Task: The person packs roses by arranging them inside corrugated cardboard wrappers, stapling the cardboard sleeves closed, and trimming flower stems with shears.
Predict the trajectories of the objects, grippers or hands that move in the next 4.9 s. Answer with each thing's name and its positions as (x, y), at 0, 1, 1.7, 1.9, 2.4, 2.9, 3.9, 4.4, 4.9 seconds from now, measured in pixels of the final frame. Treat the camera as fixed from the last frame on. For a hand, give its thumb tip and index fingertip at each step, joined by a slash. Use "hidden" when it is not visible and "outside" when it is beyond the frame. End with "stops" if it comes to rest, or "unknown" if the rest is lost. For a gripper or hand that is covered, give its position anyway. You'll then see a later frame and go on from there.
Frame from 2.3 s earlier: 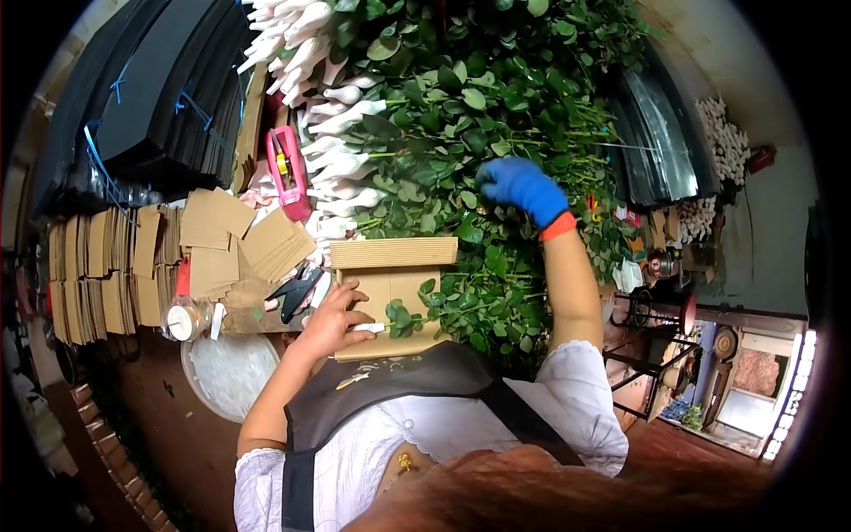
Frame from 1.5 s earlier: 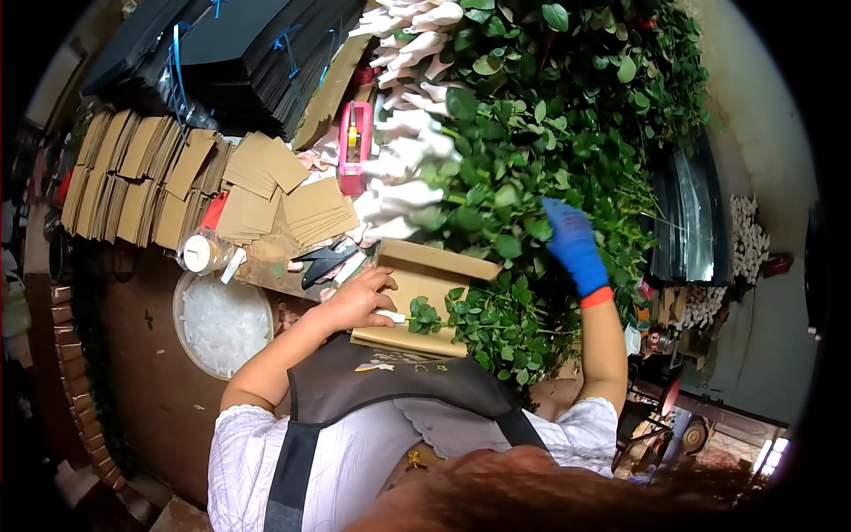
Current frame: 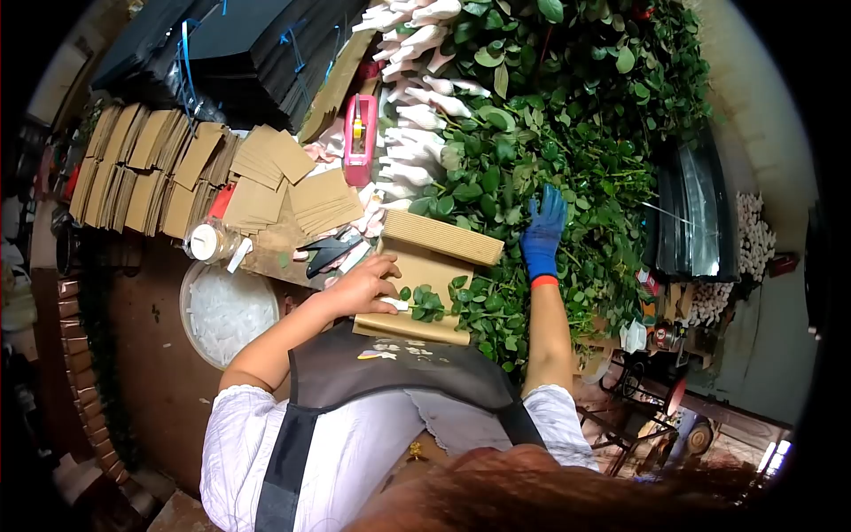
bunch of leafy roses with white bud sleeves: (519, 170) (535, 162) (556, 174) (541, 190) (550, 194) (511, 222) (509, 220) hidden hidden
leafy rose stem: hidden hidden hidden hidden hidden hidden hidden (577, 164) (672, 197)
right hand: (532, 222)/(534, 199) (562, 197)/(578, 167) (606, 178)/(620, 152) (556, 226)/(577, 193) (590, 217)/(595, 207) (518, 278)/(527, 259) (516, 263)/(527, 231) (565, 197)/(563, 191) (689, 192)/(687, 171)

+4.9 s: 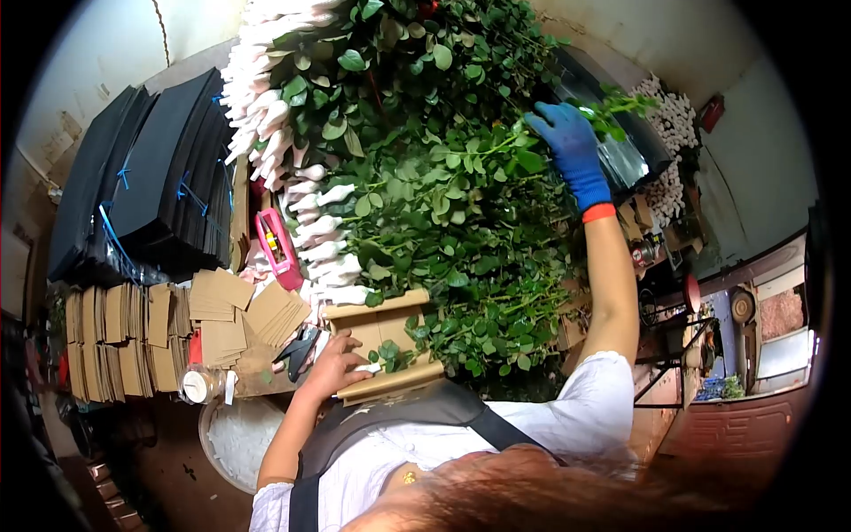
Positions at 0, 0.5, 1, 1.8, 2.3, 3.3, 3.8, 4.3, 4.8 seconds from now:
leafy rose stem: (492, 150) (494, 169) (471, 327) (455, 342) stops
leafy rose stem: hidden (484, 219) (484, 219) (497, 218) (462, 327) (453, 328) stops
leafy rose stem: hidden hidden hidden (434, 205) (434, 205) (440, 301) (449, 315) stops
left hand: (367, 377)/(363, 363) (367, 377)/(363, 365) (370, 373)/(358, 327) (363, 363)/(364, 352) (365, 361)/(360, 341) (360, 348)/(358, 337) (365, 347)/(358, 324) (365, 344)/(363, 325) (361, 336)/(361, 328)
right hand: (552, 125)/(536, 110) (577, 177)/(566, 155) (523, 318)/(509, 306) (522, 234)/(504, 219) (484, 314)/(474, 307) (482, 290)/(470, 284) (475, 231)/(470, 221) (433, 194)/(426, 174) (441, 156)/(437, 148)

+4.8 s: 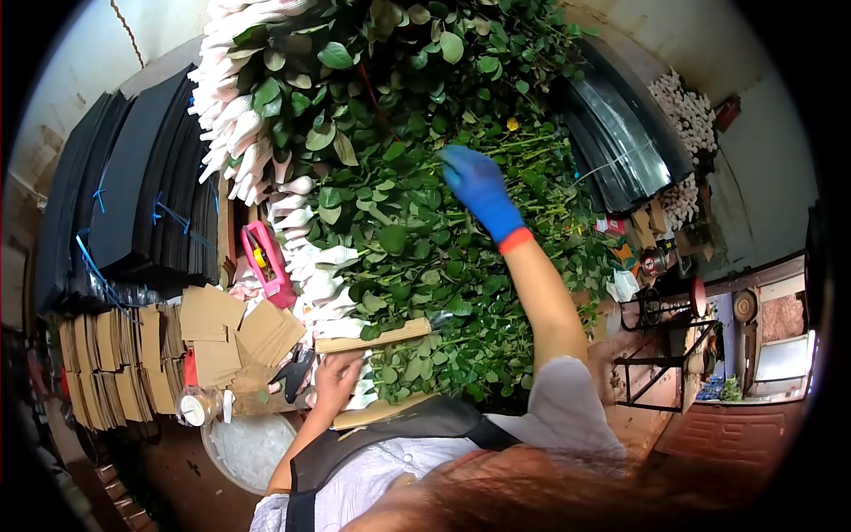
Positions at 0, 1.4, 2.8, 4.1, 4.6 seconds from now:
leafy rose stem: (455, 347) (455, 347) (441, 335) (433, 334) (433, 334)
white foam bud sleeves: (362, 382) (351, 383) (335, 391) (327, 408) (233, 452)
left hand: (359, 365)/(358, 356) (360, 365)/(349, 351) (343, 373)/(337, 374) (342, 392)/(348, 398) (284, 418)/(276, 410)
right hand: (448, 166)/(443, 157) (384, 371)/(383, 347) (382, 369)/(393, 345) (379, 392)/(384, 385) (386, 392)/(389, 386)

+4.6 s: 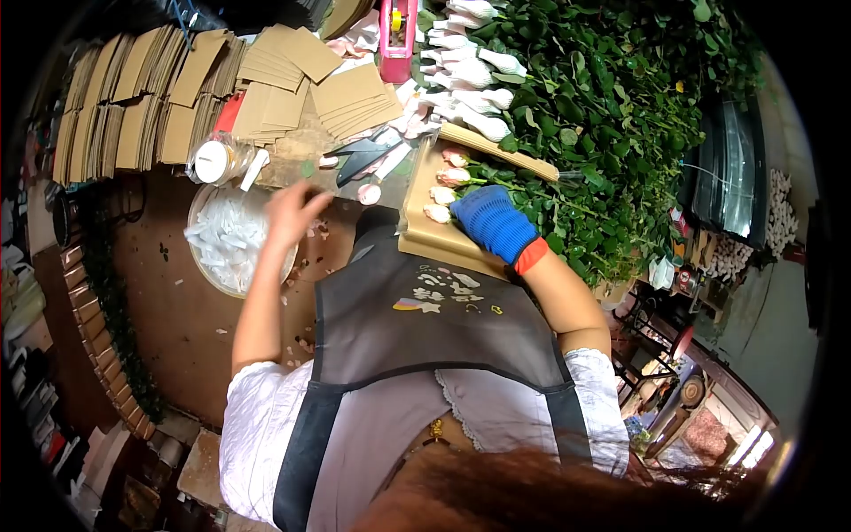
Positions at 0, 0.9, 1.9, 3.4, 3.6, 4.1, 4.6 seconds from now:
corrugated cardboard sheet: hidden hidden hidden (496, 195) (485, 199) (477, 209) (476, 221)
left hand: (328, 201)/(318, 189) (446, 202)/(441, 162) (453, 175)/(441, 157) (437, 147)/(423, 134) (434, 140)/(429, 137) (440, 166)/(439, 143) (466, 208)/(485, 171)
right hand: (463, 219)/(467, 215) (466, 194)/(473, 182) (465, 193)/(473, 182) (523, 250)/(522, 234) (518, 249)/(514, 239) (485, 234)/(500, 216) (480, 265)/(479, 225)

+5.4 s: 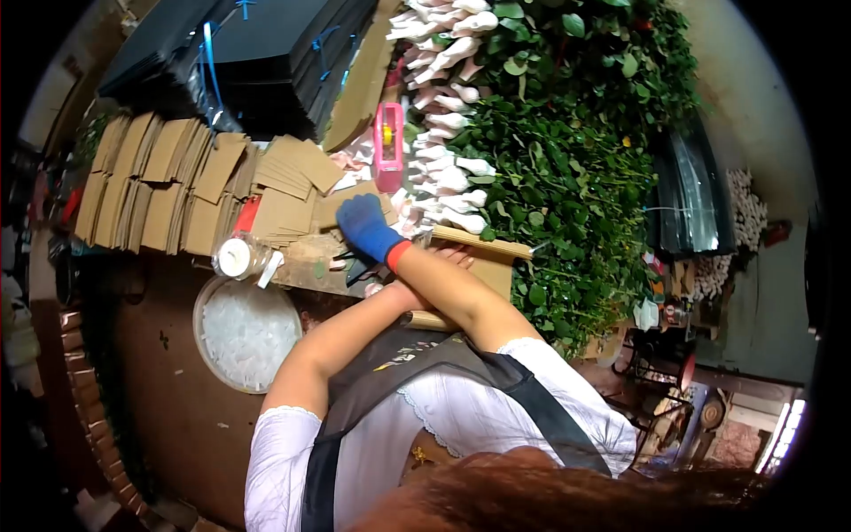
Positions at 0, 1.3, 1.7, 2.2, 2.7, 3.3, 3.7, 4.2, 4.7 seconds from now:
small cardboard card: (348, 203) (509, 279) stops
bunch of leafy roses with white bud sleeves: hidden (585, 143) (559, 146) (582, 128) (551, 178) (551, 175) hidden hidden hidden
leafy rose stem: hidden hidden hidden hidden hidden (574, 133) (618, 104) (538, 294) (524, 319)
left hand: (457, 291)/(470, 256) (455, 292)/(456, 285) (452, 288)/(455, 281) (452, 286)/(455, 280) (454, 287)/(457, 281) (452, 289)/(455, 284) (452, 289)/(454, 282) (453, 308)/(446, 246) (456, 310)/(466, 293)
right hand: (346, 219)/(345, 217) (554, 175)/(553, 156) (575, 150)/(574, 137) (635, 157)/(639, 137) (592, 205)/(594, 189) (578, 137)/(576, 121) (614, 107)/(612, 87) (564, 303)/(561, 292) (589, 177)/(590, 171)

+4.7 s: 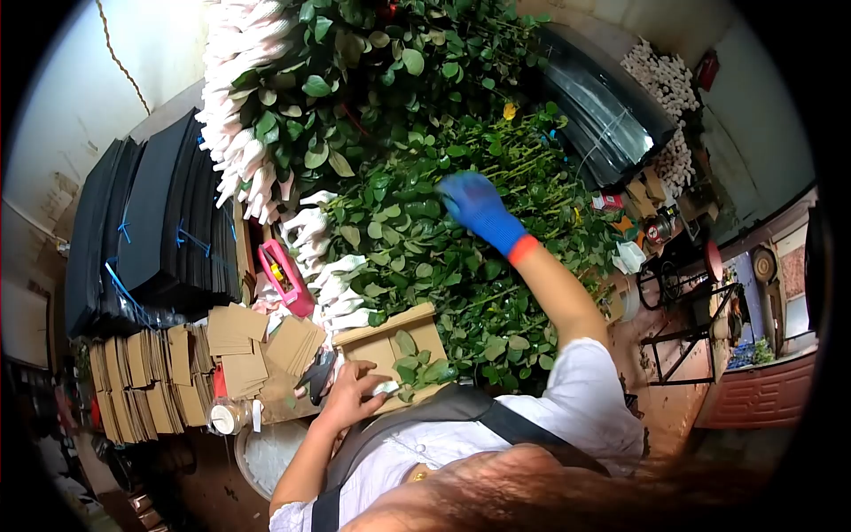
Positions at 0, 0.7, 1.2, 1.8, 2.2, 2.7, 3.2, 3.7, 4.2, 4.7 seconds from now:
leafy rose stem: (432, 196) (406, 166) (455, 262) (467, 354) stops
leafy rose stem: hidden hidden hidden (439, 181) (442, 167) (412, 227) (456, 341) stops
leafy rose stem: hidden hidden hidden hidden (471, 154) (534, 169) (494, 252) (460, 209) (465, 188) (463, 169)
left hand: (384, 397)/(386, 379) (385, 399)/(388, 385) (385, 400)/(380, 378) (386, 398)/(384, 373) (381, 383)/(379, 375) (381, 382)/(379, 376) (381, 379)/(369, 355) (373, 367)/(368, 357) (375, 368)/(372, 362) (375, 366)/(366, 358)
right hand: (445, 199)/(445, 191) (454, 148)/(440, 135) (515, 247)/(488, 239) (469, 185)/(460, 173) (476, 153)/(470, 140) (565, 202)/(543, 185) (524, 319)/(518, 295) (460, 211)/(465, 193) (479, 210)/(479, 197) (484, 180)/(474, 157)

